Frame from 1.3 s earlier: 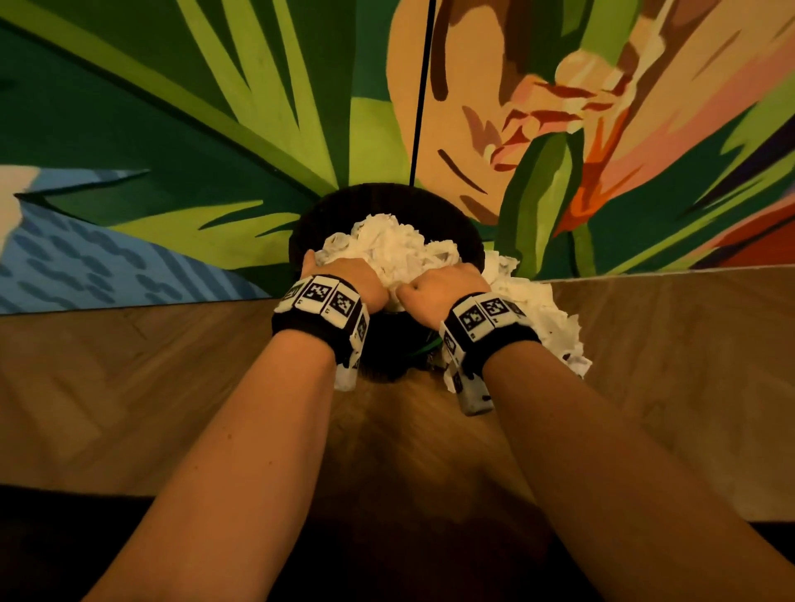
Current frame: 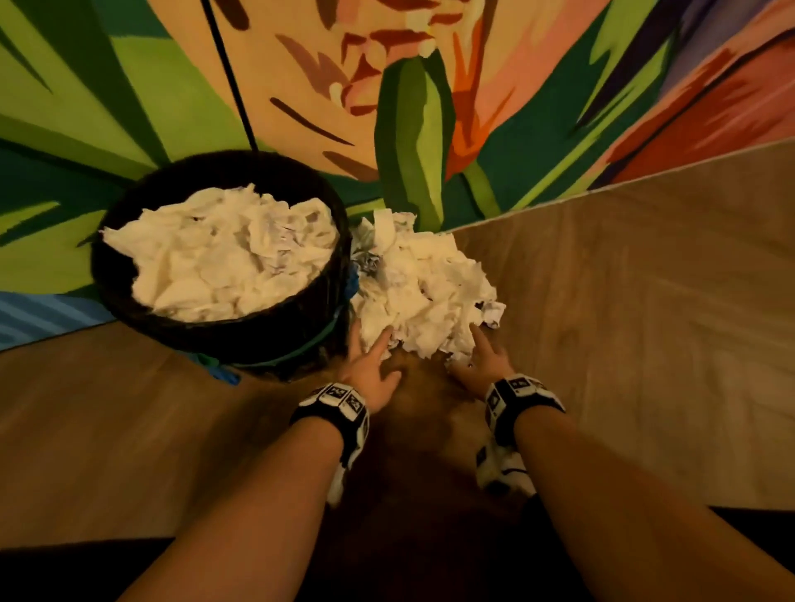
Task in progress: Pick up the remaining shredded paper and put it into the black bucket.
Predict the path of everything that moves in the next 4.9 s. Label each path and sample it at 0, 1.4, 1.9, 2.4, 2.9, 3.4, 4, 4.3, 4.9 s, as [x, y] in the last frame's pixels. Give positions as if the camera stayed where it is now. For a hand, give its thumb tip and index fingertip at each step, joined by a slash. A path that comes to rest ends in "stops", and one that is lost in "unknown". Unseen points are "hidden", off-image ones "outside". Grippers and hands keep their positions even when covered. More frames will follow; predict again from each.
small crumpled paper wads: hidden [348, 417] [364, 428] [296, 354] [144, 188] [209, 269] hidden hidden hidden
small white paper scrap: hidden [434, 363] [424, 392] [391, 329] [326, 203] [274, 266] hidden hidden hidden
left hand: [401, 373]/[393, 327] [320, 385]/[335, 386] [374, 454]/[370, 447] [413, 352]/[413, 366] [163, 184]/[126, 165] [212, 262]/[214, 299] [223, 283]/[211, 310] [171, 217]/[181, 264] [401, 357]/[398, 357]
right hand: [447, 361]/[470, 325] [435, 402]/[431, 396] [437, 405]/[430, 386] [430, 375]/[441, 379] [326, 194]/[322, 178] [269, 281]/[262, 267] [250, 289]/[281, 304] [289, 267]/[270, 243] [447, 335]/[443, 328]

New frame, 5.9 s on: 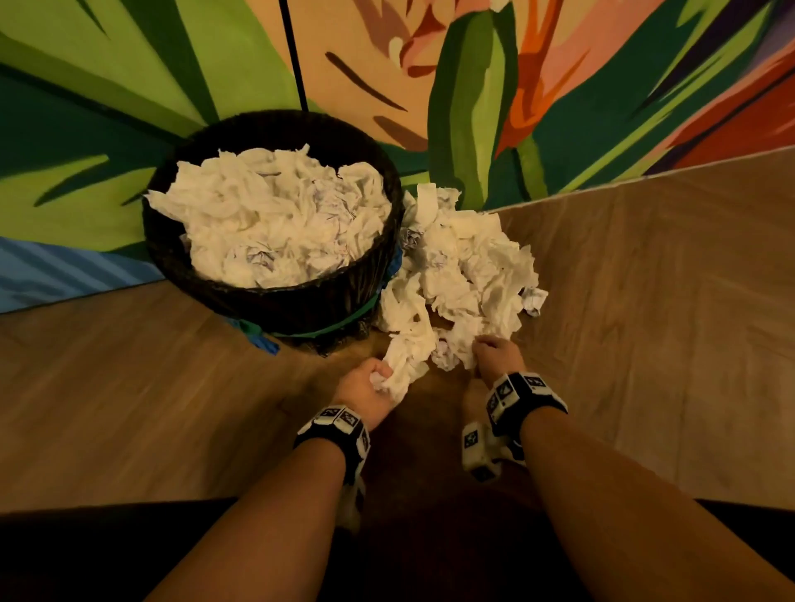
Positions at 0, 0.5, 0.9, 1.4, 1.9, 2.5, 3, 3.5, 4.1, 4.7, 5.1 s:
long white paper strips: [404, 360] [389, 418] [389, 436] [394, 448] [368, 422] [349, 200] [246, 227] hidden hidden hidden hidden
torn white paper strip: [463, 341] [464, 356] [470, 369] [468, 353] [483, 369] [482, 171] [318, 192] [328, 204] hidden hidden hidden
crumpled paper ball: [443, 355] [443, 355] [443, 355] [443, 355] [443, 355] [443, 355] [443, 355] [443, 355] [443, 355] [443, 355] [427, 392]
left hand: [384, 391]/[392, 381] [346, 383]/[358, 377] [349, 365]/[338, 367] [396, 436]/[393, 405] [382, 393]/[372, 408] [322, 154]/[357, 158] [254, 231]/[255, 237] [272, 242]/[262, 253] [271, 234]/[262, 273] [460, 230]/[431, 285] [392, 372]/[400, 341]
right hand: [474, 343]/[468, 340] [465, 347]/[476, 335] [494, 329]/[487, 323] [484, 327]/[483, 321] [488, 372]/[491, 378] [466, 173]/[439, 177] [337, 202]/[294, 175] [333, 251]/[317, 255] [315, 249]/[335, 268] [480, 257]/[465, 256] [417, 406]/[409, 377]

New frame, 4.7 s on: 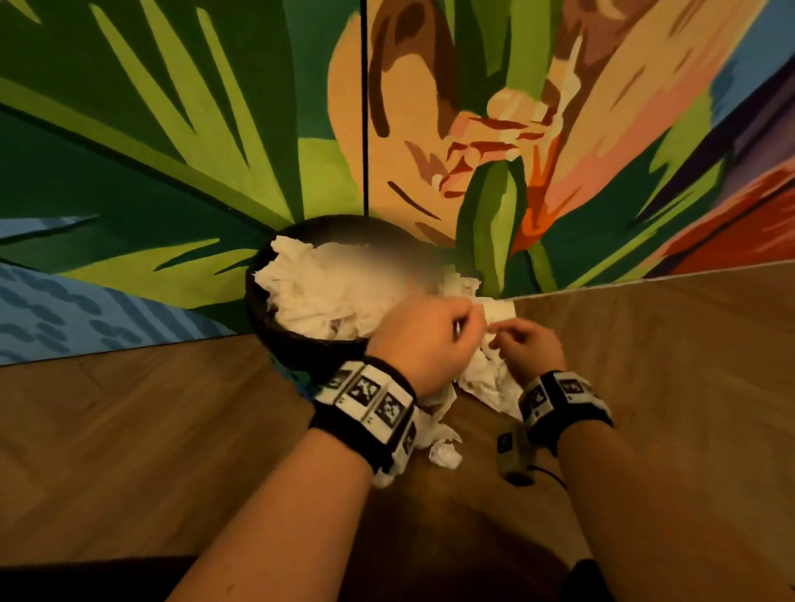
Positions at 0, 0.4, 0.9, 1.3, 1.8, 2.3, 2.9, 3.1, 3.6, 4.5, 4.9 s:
crumpled paper ball: [445, 454] [444, 456] [467, 468] [485, 448] hidden hidden hidden hidden hidden hidden hidden
twisted bunch of paper shreds: [432, 428] [432, 422] [439, 430] [432, 429] [401, 434] [399, 474] [438, 402] [447, 382] [424, 292] [354, 312] hidden
left hand: [484, 307]/[463, 345] [417, 434]/[424, 407] [423, 421]/[415, 424] [430, 439]/[429, 424] [425, 477]/[419, 471] [386, 480]/[393, 461] [439, 403]/[419, 381] [456, 384]/[451, 372] [440, 298]/[446, 282] [335, 304]/[323, 330] [346, 304]/[336, 323]
right hand: [498, 334]/[486, 332] [438, 470]/[431, 443] [450, 473]/[460, 461] [474, 453]/[469, 450] [411, 439]/[404, 418] [449, 410]/[454, 411] [468, 392]/[463, 383] [467, 376]/[461, 365] [504, 330]/[511, 321] [365, 310]/[375, 295] [365, 312]/[384, 324]

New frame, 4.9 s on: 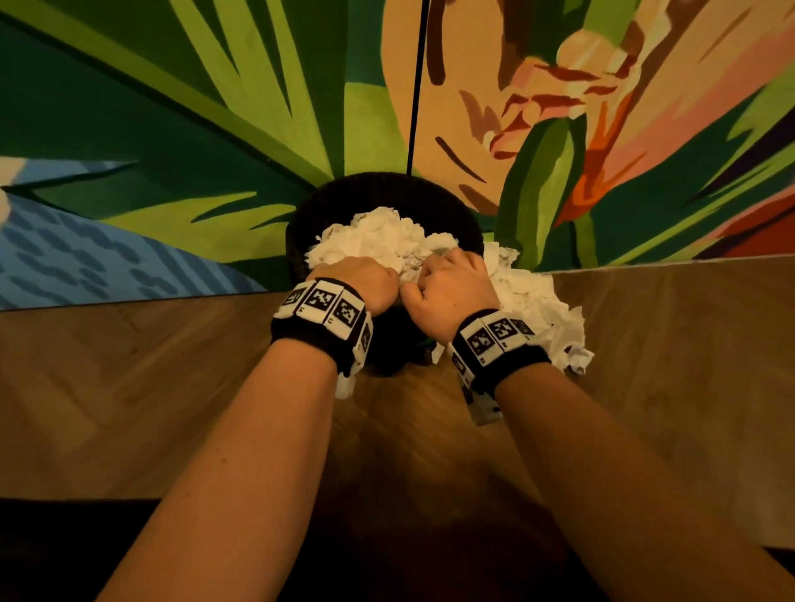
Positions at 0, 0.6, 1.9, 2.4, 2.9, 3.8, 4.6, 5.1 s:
pile of white shredded paper: [534, 310] [534, 310] [516, 300] [507, 370] [528, 390] stops
left hand: [386, 267]/[374, 286] [394, 252]/[390, 264] [488, 342]/[473, 322] [462, 407]/[446, 411] [429, 431]/[420, 429] [449, 382]/[442, 392] [423, 408]/[446, 416] [466, 423]/[469, 398]
right hand: [407, 276]/[423, 290] [438, 275]/[434, 268] [504, 337]/[523, 318] [504, 405]/[508, 391] [547, 419]/[549, 408] [512, 404]/[506, 403] [555, 388]/[552, 394] [520, 442]/[506, 419]

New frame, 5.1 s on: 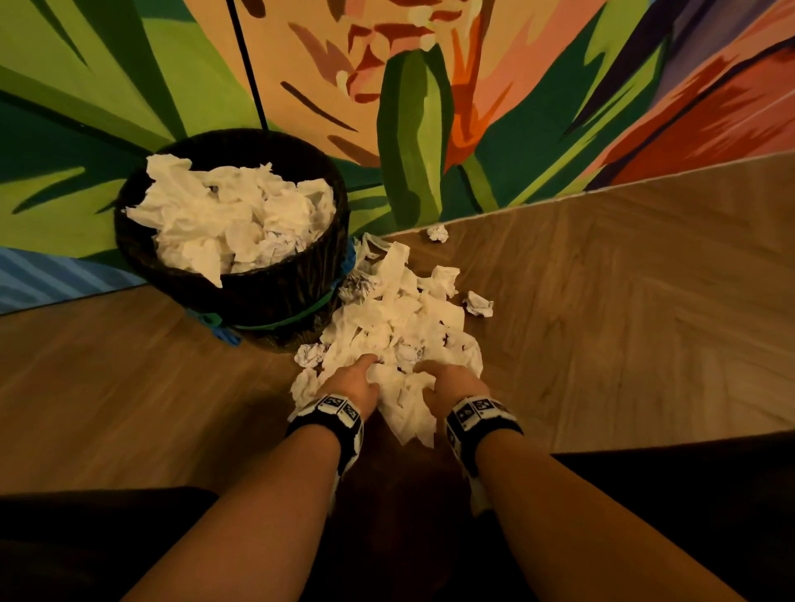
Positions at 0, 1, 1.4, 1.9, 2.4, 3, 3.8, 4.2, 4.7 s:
handful of white paper shreds: [376, 376] [364, 346] [393, 273] [210, 120] [211, 217] hidden hidden hidden hidden
handful of white paper shreds: [422, 379] [461, 315] [482, 259] [344, 135] [259, 141] hidden hidden hidden hidden
left hand: [374, 381]/[377, 356] [380, 357]/[371, 346] [396, 271]/[422, 286] [192, 92]/[195, 74] [230, 255]/[206, 239] [270, 248]/[249, 216] [255, 224]/[224, 233] [415, 265]/[388, 277] [370, 450]/[373, 428]
right hand: [425, 388]/[413, 369] [436, 306]/[448, 311] [464, 276]/[454, 265] [341, 129]/[318, 80] [264, 145]/[261, 114] [272, 246]/[308, 262] [309, 208]/[287, 193] [419, 266]/[402, 261] [399, 436]/[396, 419]

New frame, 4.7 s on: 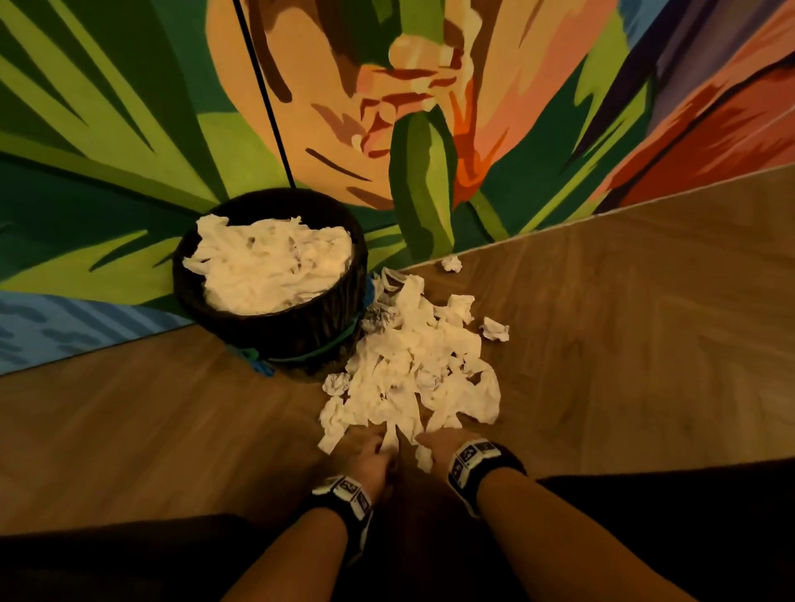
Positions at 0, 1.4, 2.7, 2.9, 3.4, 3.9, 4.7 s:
clump of white paper strips: [390, 441] [401, 424] [368, 392] [357, 379] [375, 274] [259, 213] [289, 288]
clump of white paper strips: [425, 457] [475, 394] [478, 375] [478, 358] [454, 261] [335, 203] [313, 263]
left hand: [396, 474]/[398, 453] [397, 436]/[401, 437] [375, 394]/[375, 399] [367, 381]/[370, 380] [390, 243]/[401, 241] [245, 207]/[242, 188] [278, 292]/[269, 309]
right hand: [422, 460]/[420, 444] [465, 349]/[465, 363] [475, 382]/[470, 364] [459, 353]/[463, 353] [438, 258]/[429, 256] [344, 187]/[336, 169] [299, 283]/[320, 306]

